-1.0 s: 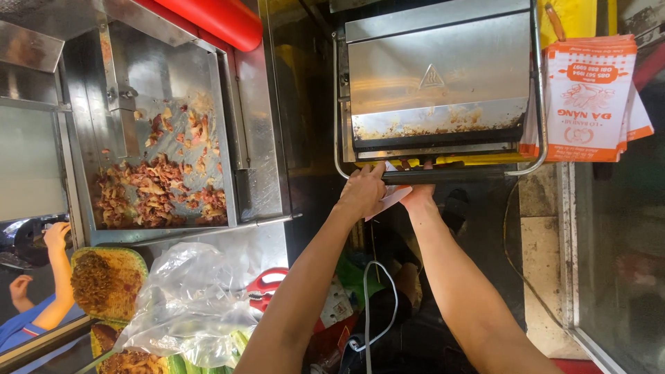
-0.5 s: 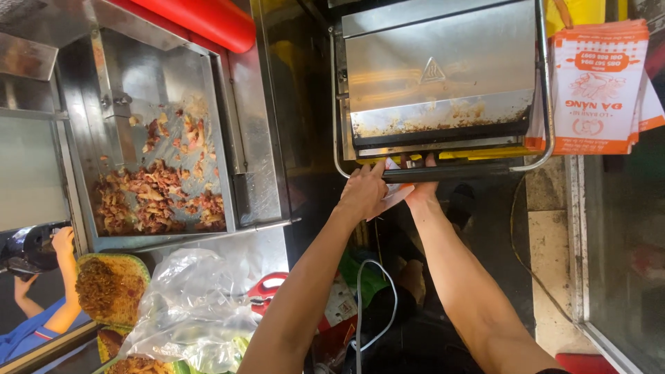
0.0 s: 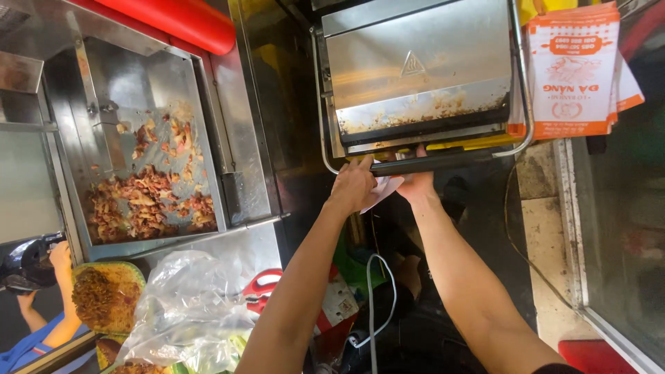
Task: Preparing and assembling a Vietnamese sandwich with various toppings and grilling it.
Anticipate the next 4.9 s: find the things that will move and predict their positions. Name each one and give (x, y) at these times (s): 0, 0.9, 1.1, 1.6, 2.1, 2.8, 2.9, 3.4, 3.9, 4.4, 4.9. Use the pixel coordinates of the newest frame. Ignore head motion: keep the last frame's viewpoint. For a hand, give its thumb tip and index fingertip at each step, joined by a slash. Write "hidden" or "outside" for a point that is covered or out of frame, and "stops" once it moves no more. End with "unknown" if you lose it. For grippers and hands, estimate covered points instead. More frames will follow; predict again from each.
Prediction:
steel sandwich press lid with black handle: (420, 81) (421, 69) (430, 37) outside (434, 10) (417, 78) (411, 76) stops
white and orange paper sandwich sleeve: (382, 189) (377, 189) (366, 127) (360, 52) (364, 70) (393, 194) (396, 199) (76, 272) (76, 321) outside (195, 289)
metal tongs: hidden (481, 212) (465, 197) (428, 149) (453, 163) (562, 227) (534, 204) (385, 187) (264, 243) (210, 262) (173, 198)
toasted baguette sandwich: hidden hidden (410, 115) (407, 89) (425, 116) (474, 181) (437, 171) (215, 260) hidden hidden hidden
left hand: (372, 197)/(371, 191) (358, 185)/(354, 175) (336, 130)/(327, 115) (331, 57)/(321, 44) (337, 90)/(322, 77) (386, 195)/(376, 186) (385, 191)/(372, 184) (110, 282)/(106, 275) (156, 333)/(161, 335) outside (188, 325)/(201, 304)
right hand: (425, 146)/(407, 141) (490, 241)/(481, 239) (476, 223)/(467, 217) (438, 168)/(431, 164) (469, 187)/(462, 176) (613, 263)/(586, 238) (592, 240)/(563, 216) (445, 205)/(404, 178) (275, 278)/(260, 246) (210, 266)/(200, 247) (219, 265)/(227, 267)

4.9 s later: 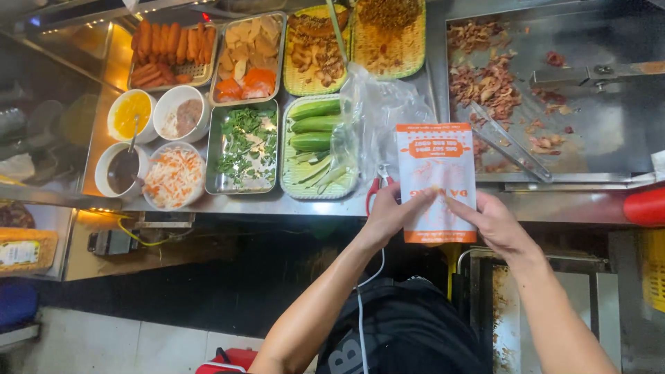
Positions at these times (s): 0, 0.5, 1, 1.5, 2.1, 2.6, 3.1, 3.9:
white and orange paper sandwich sleeve: (436, 183) (405, 227) (366, 150) (330, 152) (360, 141) outside outside hidden
clear plastic carry bag: (382, 119) (376, 126) (356, 153) (357, 137) (401, 133) outside outside hidden
left hand: (424, 192)/(424, 187) (337, 153)/(338, 152) (331, 203)/(340, 187) (290, 133)/(287, 87) (372, 65)/(395, 36) (307, 76)/(307, 64) (305, 187)/(301, 180) (301, 137)/(304, 133)
right hand: (452, 204)/(440, 197) (427, 236)/(411, 229) (370, 167)/(359, 161) (396, 183)/(389, 165) (391, 64)/(388, 31) outside outside outside

